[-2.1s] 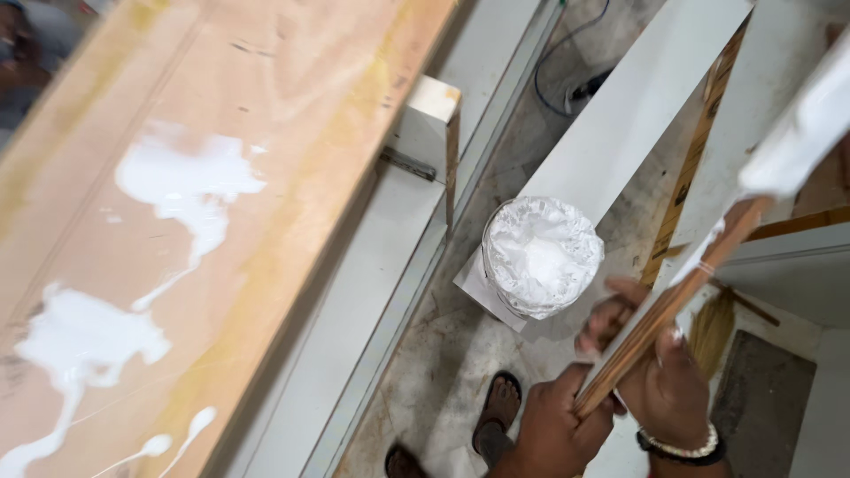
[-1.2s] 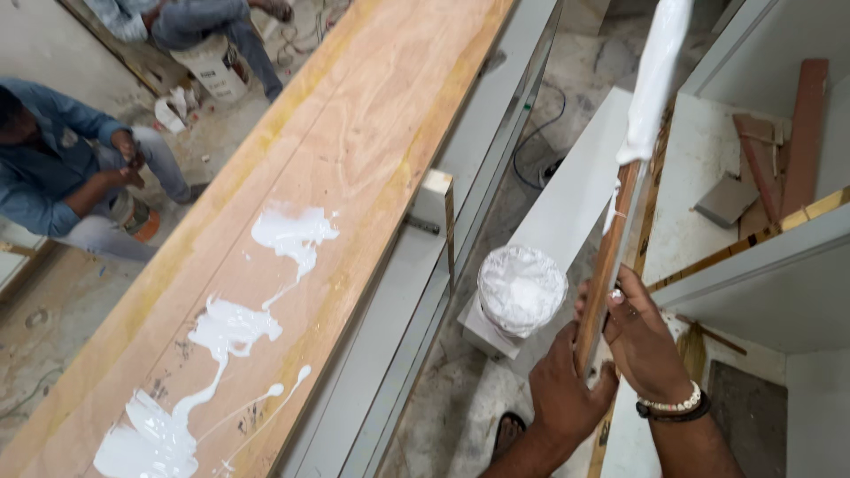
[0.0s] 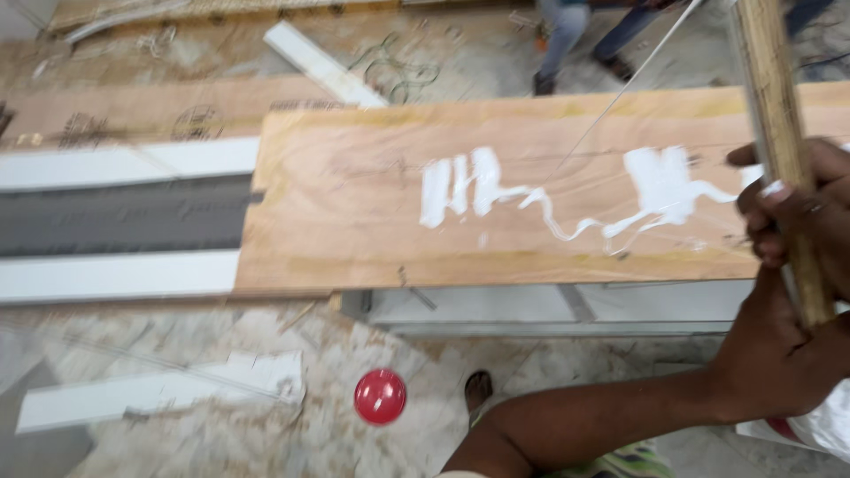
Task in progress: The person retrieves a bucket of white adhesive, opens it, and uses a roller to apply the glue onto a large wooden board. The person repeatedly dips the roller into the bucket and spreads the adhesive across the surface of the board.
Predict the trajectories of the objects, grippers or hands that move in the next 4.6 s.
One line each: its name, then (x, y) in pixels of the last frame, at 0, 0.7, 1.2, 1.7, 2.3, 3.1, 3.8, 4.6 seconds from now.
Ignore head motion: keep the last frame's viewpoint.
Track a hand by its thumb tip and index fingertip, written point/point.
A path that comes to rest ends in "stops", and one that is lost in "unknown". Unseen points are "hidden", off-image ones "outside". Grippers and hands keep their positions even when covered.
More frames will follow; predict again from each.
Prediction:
wooden glue stick with white laminate face: (773, 106) (560, 135) (405, 241) (390, 242) (383, 252) (368, 241) (360, 240) (373, 246)
left hand: (831, 323)/(817, 277) (647, 280)/(634, 245) (411, 332)/(432, 340) (378, 338)/(379, 344) (371, 340)/(380, 368) (366, 336)/(378, 361) (353, 334)/(367, 359) (364, 347)/(380, 357)
right hand: (766, 182)/(749, 169) (570, 184)/(553, 175) (416, 296)/(399, 307) (388, 301)/(357, 330) (380, 296)/(363, 317) (368, 288)/(358, 308) (362, 287)/(347, 305) (376, 287)/(348, 307)

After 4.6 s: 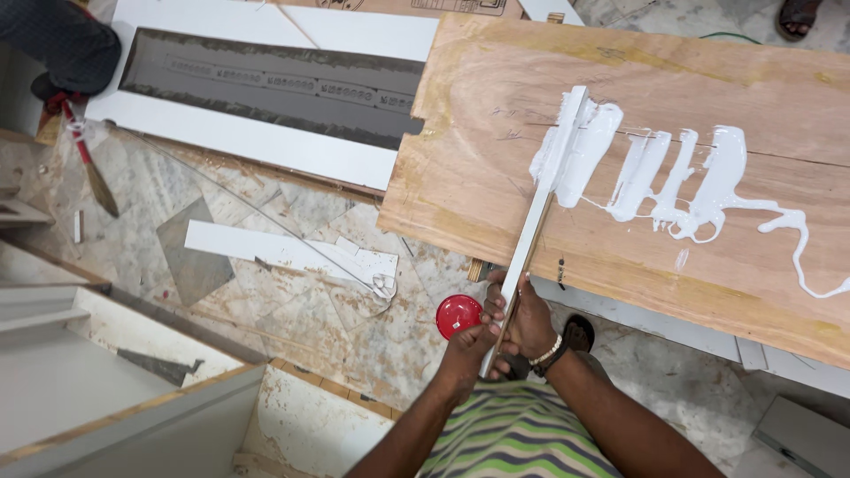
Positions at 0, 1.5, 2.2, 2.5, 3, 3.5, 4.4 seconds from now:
wooden glue stick with white laminate face: (535, 219) outside outside outside outside outside outside
left hand: (495, 326)/(507, 339) outside outside outside outside outside outside
right hand: (528, 271)/(489, 279) outside outside outside outside outside outside

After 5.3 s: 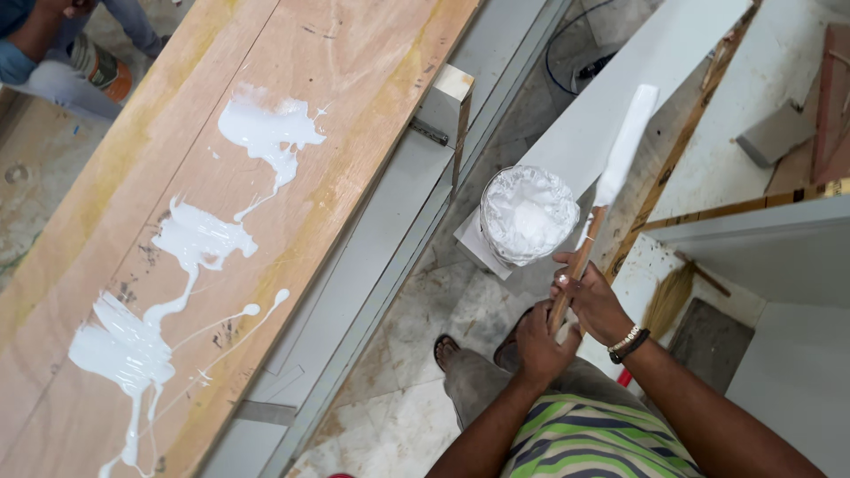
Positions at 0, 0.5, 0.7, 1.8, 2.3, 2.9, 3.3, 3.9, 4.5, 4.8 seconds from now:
wooden glue stick with white laminate face: (599, 212) (438, 57) (430, 59) outside outside outside (566, 246) (551, 225) (554, 273) (552, 285)
left hand: (573, 326)/(559, 310) (555, 131)/(557, 129) (523, 85)/(533, 89) outside (568, 9)/outside (622, 91)/(618, 110) (577, 316)/(550, 300) (569, 235)/(562, 240) (590, 358)/(561, 341) (570, 385)/(549, 371)
right hand: (565, 280)/(557, 262) (481, 91)/(466, 105) (444, 71)/(455, 96) outside outside (577, 37)/(571, 57) (551, 238)/(552, 256) (545, 237)/(546, 245) (550, 291)/(553, 301) (541, 309)/(548, 320)

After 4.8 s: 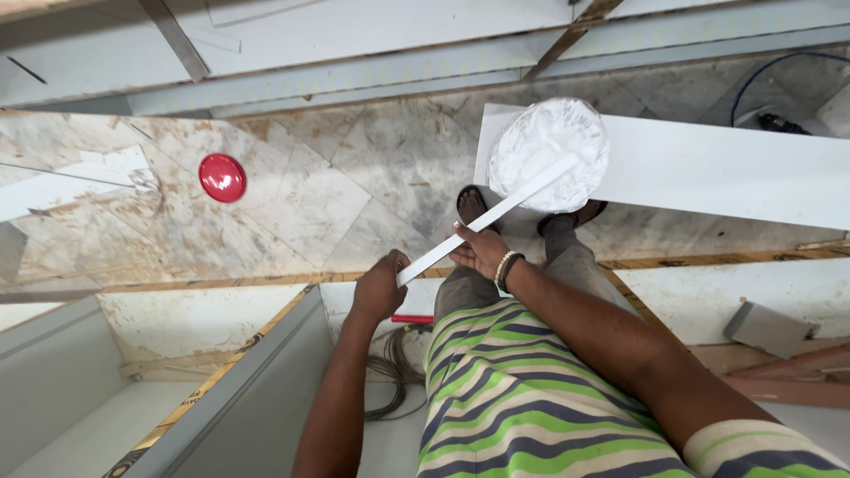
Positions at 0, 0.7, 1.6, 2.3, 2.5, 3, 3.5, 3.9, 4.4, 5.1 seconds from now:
wooden glue stick with white laminate face: (483, 220) (504, 213) (543, 210) (547, 198) (551, 199) outside outside outside outside outside
left hand: (403, 284)/(402, 263) (411, 253)/(410, 244) (449, 265)/(442, 247) (461, 259)/(450, 249) (465, 261)/(452, 245) (681, 182)/(691, 127) outside outside outside outside
right hand: (457, 225)/(452, 236) (464, 219)/(459, 222) (491, 231)/(491, 220) (490, 232)/(487, 217) (491, 234)/(491, 224) (682, 102)/(695, 65) outside outside outside outside

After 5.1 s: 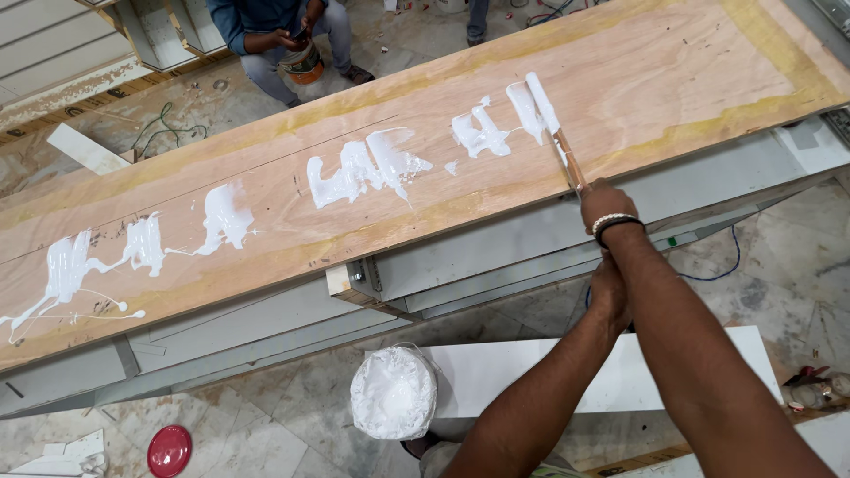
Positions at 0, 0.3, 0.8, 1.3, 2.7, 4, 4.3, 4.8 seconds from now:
wooden glue stick with white laminate face: (574, 175) (595, 175) (600, 172) (590, 221) (450, 399) (414, 406) (411, 408) (393, 403)
left hand: (607, 247)/(636, 246) (604, 242)/(644, 243) (618, 252)/(641, 252) (594, 348)/(586, 345) (474, 466)/(477, 466) (523, 429)/(516, 428) (517, 434)/(513, 437) (489, 440)/(483, 437)
right hand: (582, 183)/(594, 197) (585, 184)/(593, 199) (602, 194)/(615, 189) (578, 276)/(578, 279) (477, 400)/(487, 390) (445, 423)/(457, 443) (435, 422)/(453, 457) (425, 434)/(433, 453)

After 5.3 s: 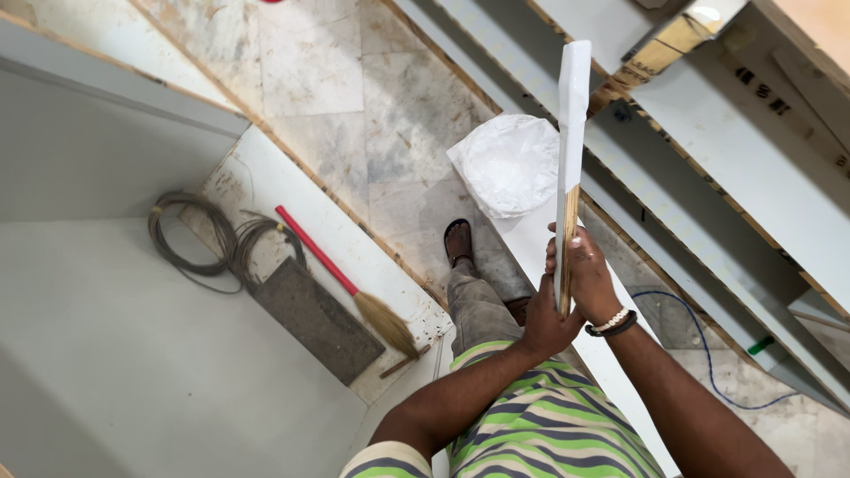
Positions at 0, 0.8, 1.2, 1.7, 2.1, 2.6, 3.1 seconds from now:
wooden glue stick with white laminate face: (568, 183) outside outside outside outside outside outside
left hand: (588, 301)/(566, 277) (756, 448)/(749, 402) (750, 407)/(737, 364) (812, 452)/(799, 400) (801, 453)/(783, 403) (783, 446)/(767, 392) (768, 434)/(749, 388)
right hand: (578, 236)/(550, 232) outside outside outside outside outside outside

